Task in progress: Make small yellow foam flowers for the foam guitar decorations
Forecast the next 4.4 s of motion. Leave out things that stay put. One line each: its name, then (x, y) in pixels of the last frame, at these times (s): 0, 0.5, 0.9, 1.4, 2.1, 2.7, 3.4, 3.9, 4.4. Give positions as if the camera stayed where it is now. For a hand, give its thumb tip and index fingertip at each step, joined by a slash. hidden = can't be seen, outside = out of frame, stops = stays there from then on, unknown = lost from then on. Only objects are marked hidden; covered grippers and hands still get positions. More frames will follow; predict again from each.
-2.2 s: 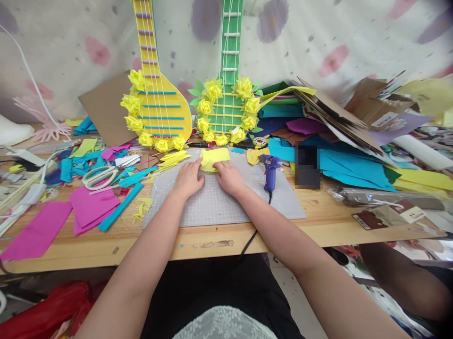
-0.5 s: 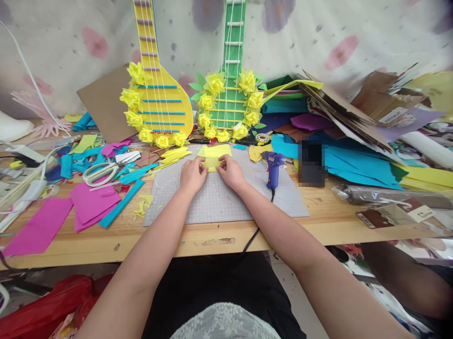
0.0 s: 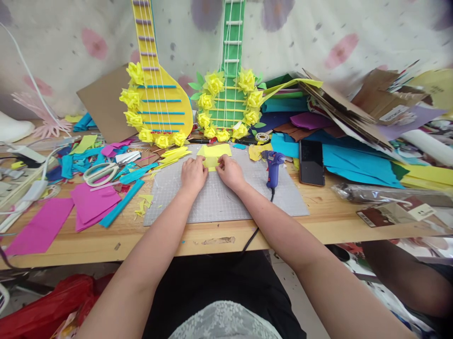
small yellow foam piece: (212, 163) (212, 164) (212, 164) (210, 164) (201, 157) (211, 159) (212, 160) (211, 167) (210, 166)
left hand: (205, 169)/(205, 161) (208, 169)/(209, 169) (208, 169)/(209, 169) (199, 166)/(201, 158) (193, 161)/(185, 151) (209, 165)/(203, 159) (204, 170)/(207, 167) (204, 173)/(206, 169) (204, 169)/(202, 161)
right hand: (220, 167)/(218, 163) (219, 167)/(215, 167) (220, 169)/(216, 166) (224, 170)/(217, 166) (229, 162)/(226, 156) (218, 162)/(221, 156) (225, 165)/(219, 156) (220, 172)/(215, 163) (217, 168)/(217, 160)

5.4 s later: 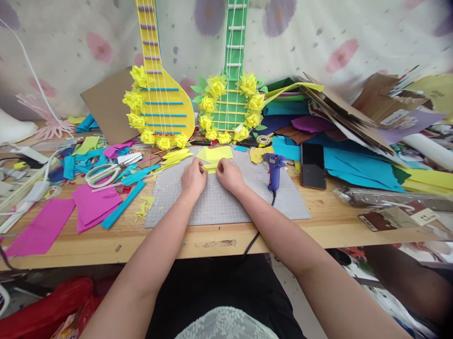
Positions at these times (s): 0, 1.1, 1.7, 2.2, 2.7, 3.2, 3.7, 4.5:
right hand: (220, 170)/(217, 169) (223, 172)/(217, 170) (219, 170)/(217, 163) (215, 171)/(215, 172) (217, 171)/(217, 168) (216, 167)/(220, 161) (219, 163)/(225, 157) (219, 164)/(217, 160)

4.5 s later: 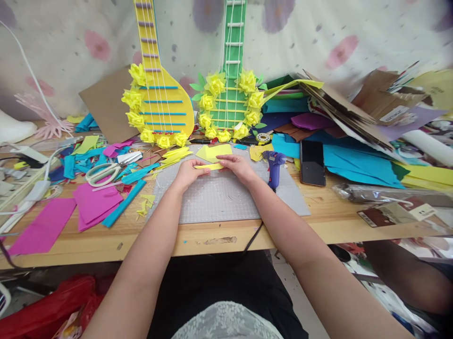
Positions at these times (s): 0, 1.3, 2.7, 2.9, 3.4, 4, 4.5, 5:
small yellow foam piece: (210, 167) (210, 165) (180, 158) (176, 166) stops
small yellow foam piece: (204, 153) (204, 153) (208, 156) (211, 163) (213, 170) stops
left hand: (213, 170)/(207, 167) (205, 164)/(198, 169) (162, 160)/(156, 149) (193, 169)/(196, 152) (204, 172)/(203, 160) (205, 170)/(199, 159) (205, 170)/(206, 167) (216, 171)/(208, 169)
right hand: (219, 162)/(216, 158) (216, 163)/(220, 161) (217, 169)/(212, 167) (220, 168)/(217, 169) (225, 169)/(225, 163) (226, 166)/(228, 160) (225, 166)/(229, 161) (220, 167)/(228, 164)

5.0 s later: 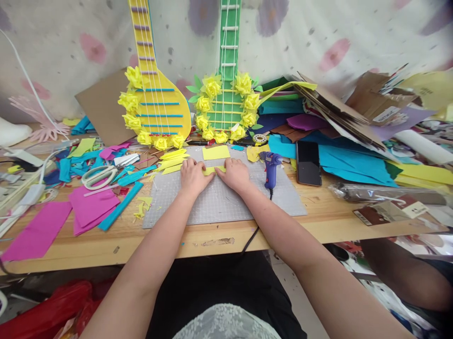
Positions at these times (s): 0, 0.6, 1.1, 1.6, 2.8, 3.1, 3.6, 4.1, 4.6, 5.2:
left hand: (214, 172)/(205, 171) (213, 174)/(204, 171) (204, 175)/(201, 166) (197, 171)/(200, 164) (205, 166)/(204, 151) (204, 175)/(207, 167) (205, 175)/(207, 171) (205, 175)/(206, 172) (209, 174)/(207, 171) (209, 173)/(209, 172)
right hand: (217, 168)/(225, 165) (230, 169)/(227, 166) (222, 171)/(214, 166) (221, 170)/(213, 166) (217, 171)/(211, 172) (214, 174)/(211, 175) (213, 171)/(211, 165) (213, 170)/(213, 165) (214, 170)/(212, 170) (223, 169)/(218, 168)

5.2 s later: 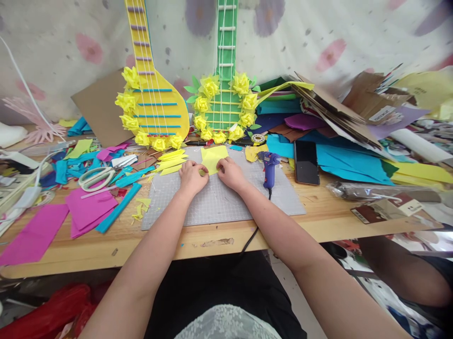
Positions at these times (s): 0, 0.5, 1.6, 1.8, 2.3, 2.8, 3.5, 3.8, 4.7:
left hand: (207, 174)/(207, 173) (196, 176)/(206, 171) (203, 181)/(211, 166) (204, 177)/(209, 162) (198, 175)/(207, 160) (205, 171)/(208, 161) (207, 169)/(209, 168) stops
right hand: (221, 170)/(217, 169) (216, 171)/(215, 170) (224, 170)/(216, 162) (210, 176)/(207, 167) (204, 177)/(204, 168) (211, 172)/(211, 163) (217, 173)/(212, 163) (217, 172)/(212, 164) (212, 173)/(209, 167)

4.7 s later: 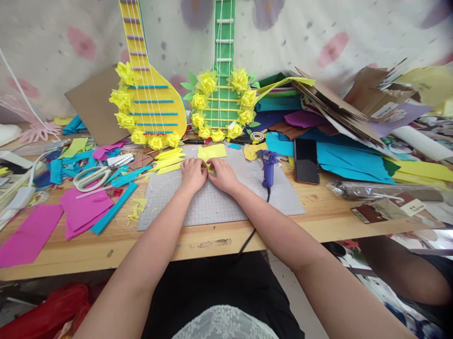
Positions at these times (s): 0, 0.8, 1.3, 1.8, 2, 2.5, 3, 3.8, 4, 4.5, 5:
small yellow foam piece: (208, 167) (204, 165) (209, 162) (211, 162) (212, 159) (214, 160) (208, 169) (207, 160) (207, 161) (210, 156) (207, 167)
left hand: (206, 169)/(205, 168) (194, 166)/(199, 164) (206, 167)/(203, 154) (197, 167)/(208, 162) (198, 163)/(205, 151) (200, 164)/(205, 154) (196, 168)/(201, 161) (200, 160)/(199, 159) (198, 162)/(201, 161) (203, 163)/(202, 152) (206, 175)/(206, 173)
right hand: (210, 172)/(206, 166) (210, 173)/(206, 166) (218, 168)/(215, 158) (218, 161)/(223, 151) (222, 163)/(229, 150) (225, 153)/(226, 149) (224, 172)/(212, 160) (218, 164)/(222, 138) (216, 166)/(216, 141) (218, 163)/(210, 165) (216, 172)/(208, 173)

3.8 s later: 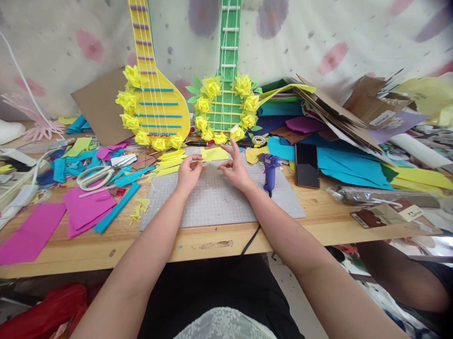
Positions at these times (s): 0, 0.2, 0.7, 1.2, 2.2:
left hand: (203, 162)/(202, 161) (201, 164)/(204, 162) (205, 164)/(205, 154) (208, 177)/(209, 175) (210, 173)/(207, 175)
right hand: (221, 166)/(226, 140) (219, 168)/(220, 144) (220, 165)/(213, 167) (218, 174)/(210, 175) (216, 173)/(216, 170)

